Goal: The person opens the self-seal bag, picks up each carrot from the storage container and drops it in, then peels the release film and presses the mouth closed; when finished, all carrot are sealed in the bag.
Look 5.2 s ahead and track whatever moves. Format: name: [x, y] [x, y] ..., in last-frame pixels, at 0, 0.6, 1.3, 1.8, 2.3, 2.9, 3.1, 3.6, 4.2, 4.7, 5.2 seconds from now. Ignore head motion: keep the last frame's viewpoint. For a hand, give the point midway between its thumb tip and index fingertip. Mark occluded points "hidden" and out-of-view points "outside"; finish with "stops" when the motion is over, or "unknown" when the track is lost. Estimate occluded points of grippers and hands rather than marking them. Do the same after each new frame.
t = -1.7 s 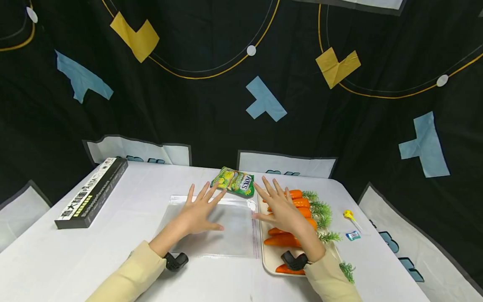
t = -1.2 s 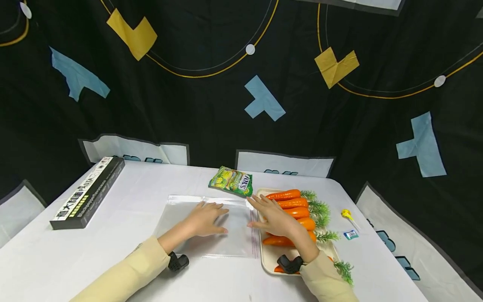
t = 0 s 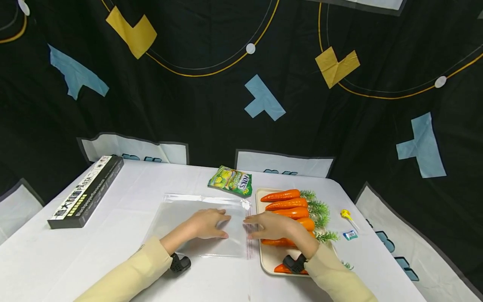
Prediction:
left hand: [224, 225] [222, 227] [221, 226] [220, 217] [219, 207] stops
right hand: [240, 229] [239, 234] [241, 235] [242, 233] [243, 232] [256, 215] [261, 208] [275, 195] [283, 190] stops

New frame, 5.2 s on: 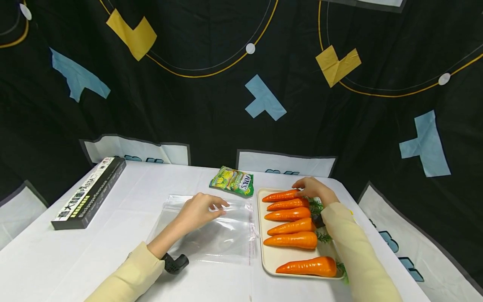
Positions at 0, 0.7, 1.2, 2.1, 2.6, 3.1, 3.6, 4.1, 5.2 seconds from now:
orange carrot with green top: [283, 195] [282, 194] [283, 187] [283, 196] [275, 208] [258, 217] [242, 224] [231, 228] [230, 228]
right hand: [287, 191] [287, 189] [288, 184] [289, 194] [284, 207] [266, 214] [250, 220] [240, 223] [260, 219]

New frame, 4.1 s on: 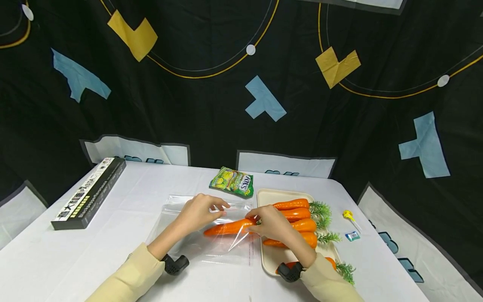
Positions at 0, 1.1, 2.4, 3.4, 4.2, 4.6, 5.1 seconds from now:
orange carrot with green top: [231, 228] [229, 228] [217, 228] [209, 230] stops
right hand: [240, 223] [260, 219] [249, 219] [237, 220] [264, 209] [280, 203] [292, 199]

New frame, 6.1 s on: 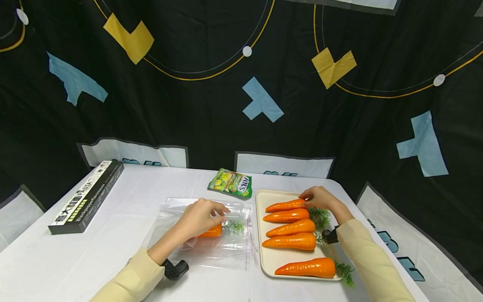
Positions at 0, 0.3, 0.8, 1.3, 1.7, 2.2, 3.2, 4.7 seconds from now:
orange carrot with green top: [287, 206] [287, 206] [291, 195] [295, 182] [292, 183] [283, 201] [242, 235] [225, 243]
right hand: [294, 202] [293, 202] [297, 193] [302, 182] [300, 183] [292, 199] [252, 231] [254, 236]

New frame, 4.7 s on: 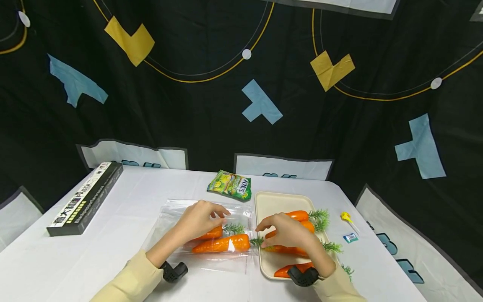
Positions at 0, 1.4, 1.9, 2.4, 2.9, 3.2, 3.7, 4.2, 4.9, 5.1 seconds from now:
orange carrot with green top: [224, 245] [203, 245] [197, 247] [197, 251] stops
left hand: [221, 218] [222, 218] [223, 218] [222, 218] [222, 218] [223, 218] [227, 219] [228, 210] [224, 207] [225, 207]
right hand: [253, 237] [242, 237] [236, 238] [253, 223] [282, 208] [292, 209] [293, 213] [273, 235] [252, 262] [253, 261]

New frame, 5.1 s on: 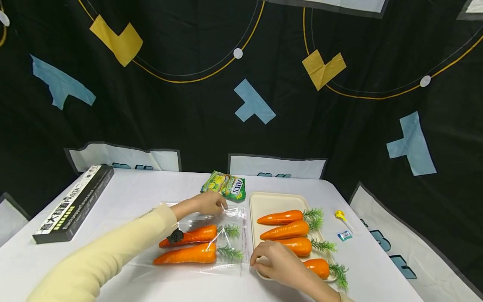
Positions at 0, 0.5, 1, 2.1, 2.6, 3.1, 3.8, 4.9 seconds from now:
clear self-seal plastic bag: [192, 241] [195, 239] [200, 234] [214, 215] [217, 219] [218, 223] [220, 225] [216, 218]
orange carrot with green top: [193, 237] [193, 236] [190, 233] [170, 234] hidden hidden hidden [189, 236]
orange carrot with green top: [189, 254] [190, 253] [196, 249] [215, 230] [219, 237] [221, 240] [223, 247] [217, 236]
thin translucent release film strip: hidden hidden hidden hidden hidden hidden [268, 191] [280, 194]
left hand: [219, 209] [216, 206] [206, 191] [206, 179] [216, 183] [220, 186] [216, 188] [198, 179]
right hand: [247, 263] [251, 257] [256, 235] [271, 209] [255, 187] [251, 182] [265, 181] [302, 194]

